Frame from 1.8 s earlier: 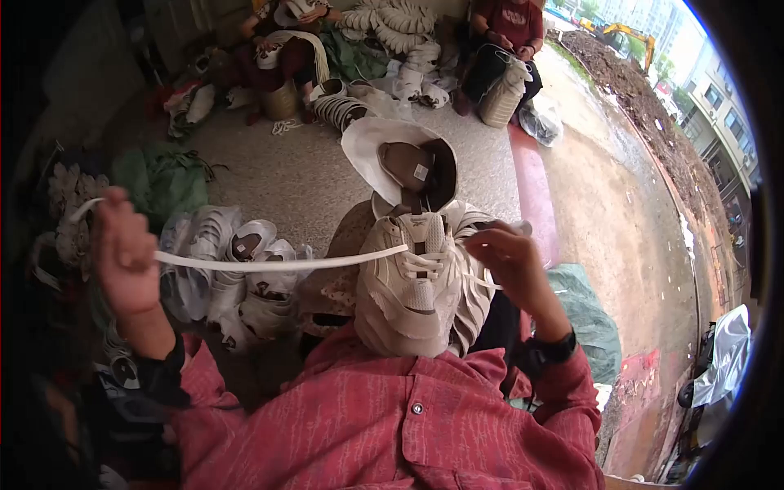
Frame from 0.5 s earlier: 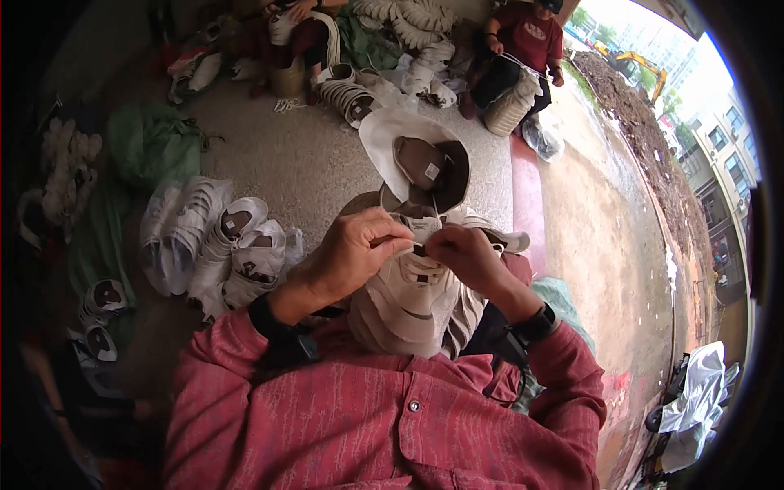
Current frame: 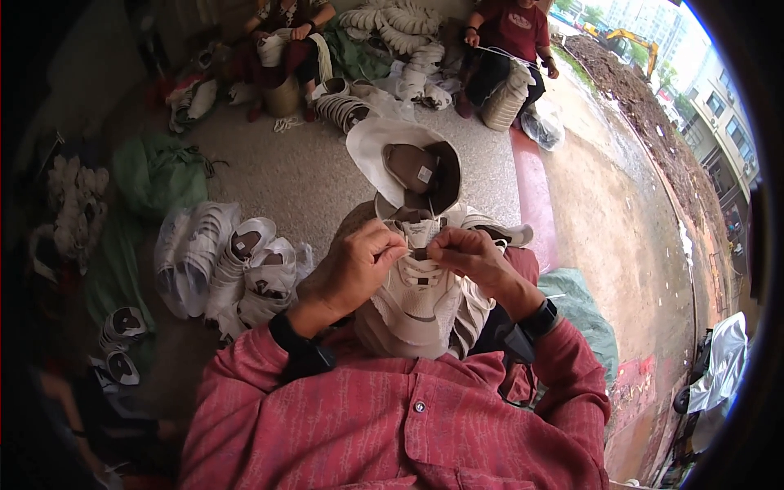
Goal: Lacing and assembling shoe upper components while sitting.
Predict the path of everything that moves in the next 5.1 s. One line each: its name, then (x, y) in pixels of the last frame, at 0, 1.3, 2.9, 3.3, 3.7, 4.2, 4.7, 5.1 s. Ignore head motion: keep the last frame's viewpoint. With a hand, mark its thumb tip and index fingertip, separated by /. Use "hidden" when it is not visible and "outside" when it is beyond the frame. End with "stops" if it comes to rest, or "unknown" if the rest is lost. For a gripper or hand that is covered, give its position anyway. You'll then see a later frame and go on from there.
left hand: (402, 250)/(400, 245) (405, 253)/(406, 247) (405, 266)/(409, 254) (406, 265)/(405, 256) (407, 259)/(408, 254) (405, 258)/(403, 251) stops
right hand: (434, 253)/(431, 253) (435, 261)/(434, 256) (452, 245)/(450, 236) (485, 205)/(480, 202) (443, 259)/(443, 252) (434, 257)/(435, 251) stops

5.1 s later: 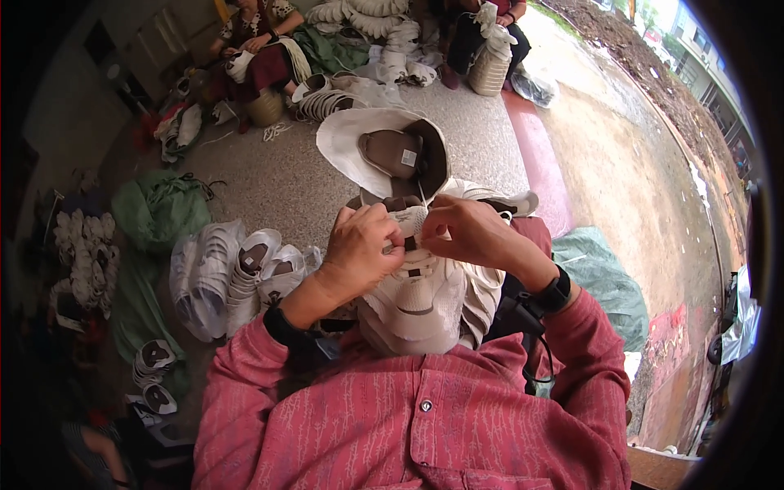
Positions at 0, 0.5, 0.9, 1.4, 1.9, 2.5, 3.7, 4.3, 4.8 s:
beige sneaker upper: (414, 277) (412, 275) (414, 274) (413, 274) (412, 258) (406, 264) (417, 253) (419, 257) (417, 282)
white flat shoelace: (415, 256) (399, 246) (414, 254) (410, 250) (429, 220) (412, 241) (423, 246) (422, 244) (423, 267)
left hand: (396, 247)/(393, 242) (365, 237)/(363, 230) (402, 250)/(398, 242) (371, 241)/(366, 236) (150, 212)/(150, 209) (313, 229)/(311, 201) (404, 249)/(392, 242) (410, 238)/(404, 229) (398, 259)/(401, 253)
right hand: (431, 243)/(431, 236) (433, 244)/(432, 237) (431, 246)/(433, 237) (438, 230)/(439, 222) (605, 138)/(603, 135) (432, 291)/(420, 259) (427, 205)/(421, 214) (424, 202)/(420, 198) (425, 217)/(419, 215)

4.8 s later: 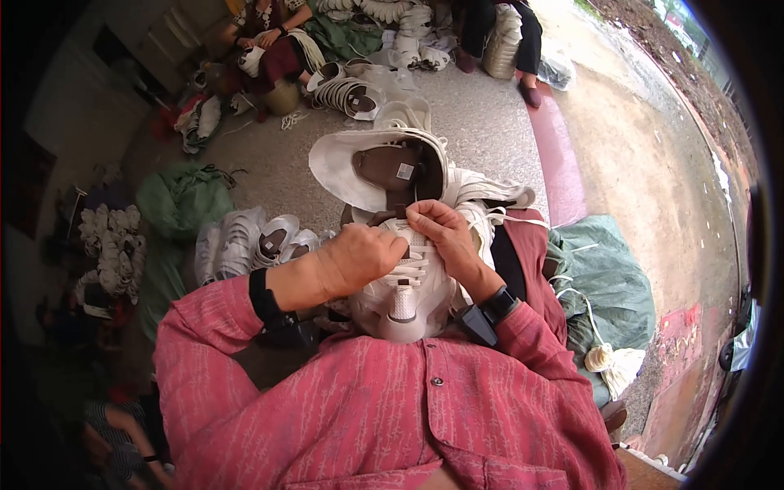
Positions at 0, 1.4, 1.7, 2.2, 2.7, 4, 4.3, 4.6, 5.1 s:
beige sneaker upper: (403, 276) (408, 252) (410, 265) (402, 240) (407, 252) (404, 250) (403, 256) (405, 259) (405, 251)
white flat shoelace: (409, 262) (414, 239) (410, 232) (407, 230) (412, 243) (412, 237) (410, 242) (412, 243) (411, 236)
left hand: (386, 255)/(387, 251) (386, 189)/(410, 184) (314, 194)/(345, 178) (378, 212)/(383, 182) (400, 231)/(394, 222) (328, 219)/(332, 237) (228, 233)/(239, 237) (217, 239)/(228, 239) (189, 236)/(197, 229)
right hand: (413, 216)/(408, 214) (462, 227)/(454, 248) (459, 228)/(457, 236) (433, 237)/(432, 231) (431, 247)/(428, 235) (463, 235)/(461, 259) (463, 224)/(454, 237) (463, 215)/(463, 223) (553, 217)/(546, 217)

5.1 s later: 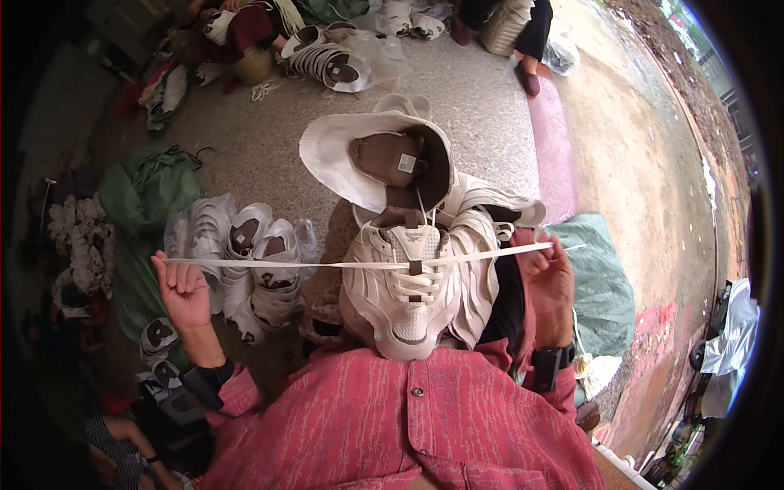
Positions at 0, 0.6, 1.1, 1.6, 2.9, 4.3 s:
left hand: (152, 262)/(160, 254) (274, 239)/(280, 230) (373, 283)/(367, 284) (380, 262)/(367, 267) (387, 281)/(384, 261) (431, 265)/(431, 261)
right hand: (560, 241)/(553, 240) (599, 255)/(593, 256) (453, 273)/(450, 287) (454, 263)/(454, 278) (419, 232)/(414, 228) (447, 274)/(445, 245)

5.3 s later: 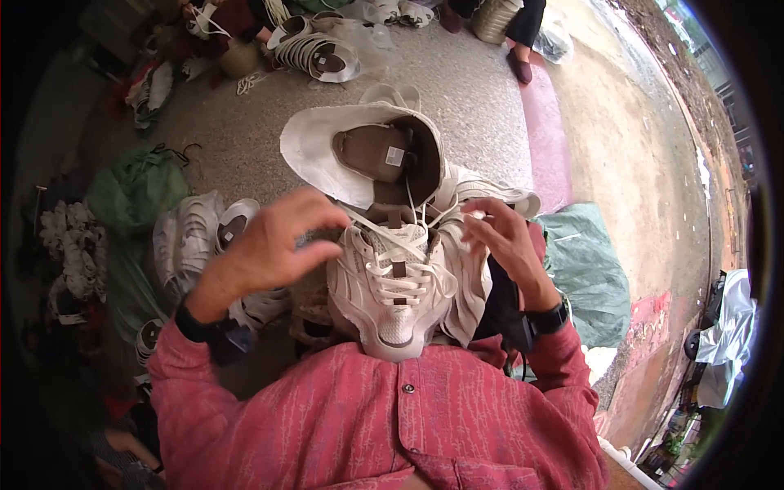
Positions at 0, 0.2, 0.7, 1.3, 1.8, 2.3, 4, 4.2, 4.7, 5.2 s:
white flat shoelace: (402, 263) (402, 272) (402, 273) (406, 272) (403, 275) (402, 272) (403, 268) (404, 265) (387, 276) (383, 278)
left hand: (321, 242)/(324, 223) (368, 279)/(365, 263) (369, 294)/(360, 282) (403, 248)/(396, 237) (385, 233)/(389, 221) (359, 275)/(374, 256) (365, 292)/(357, 276) (362, 290)/(362, 277) (340, 317)/(337, 306) (358, 261)/(348, 251)
right hand: (466, 227)/(459, 220) (453, 282)/(454, 288) (466, 266)/(461, 261) (478, 261)/(458, 272) (451, 273)/(447, 253) (451, 272)/(448, 261) (414, 245)/(417, 237) (413, 234)/(416, 227) (397, 248)/(397, 237) (393, 263)/(387, 252)

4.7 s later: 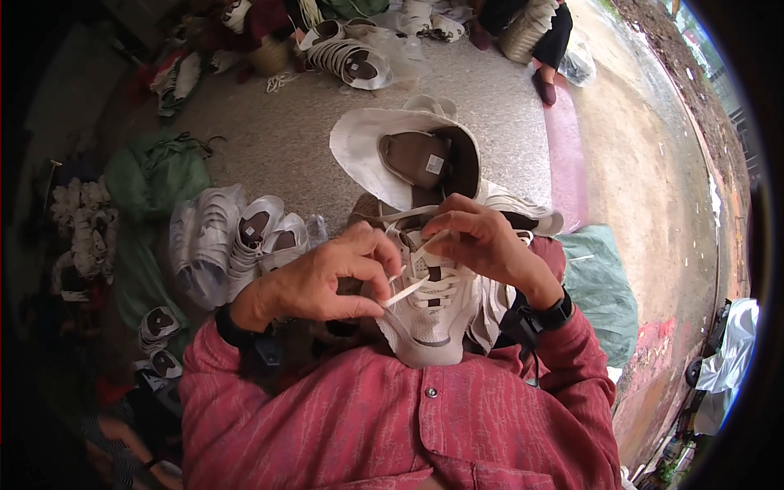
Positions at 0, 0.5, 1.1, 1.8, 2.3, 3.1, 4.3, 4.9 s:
white flat shoelace: (425, 278) (418, 280) (422, 281) (437, 272) (428, 276) (424, 268) (430, 263) (432, 250)
left hand: (376, 315)/(375, 304) (396, 261)/(388, 251) (401, 269)/(396, 261) (397, 260)/(389, 268) (400, 272)/(407, 263) (384, 307)/(393, 290) (430, 251)/(429, 243) (417, 240)/(419, 231)
right hand: (435, 252)/(435, 241) (428, 266)/(424, 255) (426, 266)/(428, 256) (465, 226)/(466, 220) (461, 298)/(451, 253) (456, 311)/(462, 298) (458, 244)/(457, 229) (498, 226)/(496, 213)

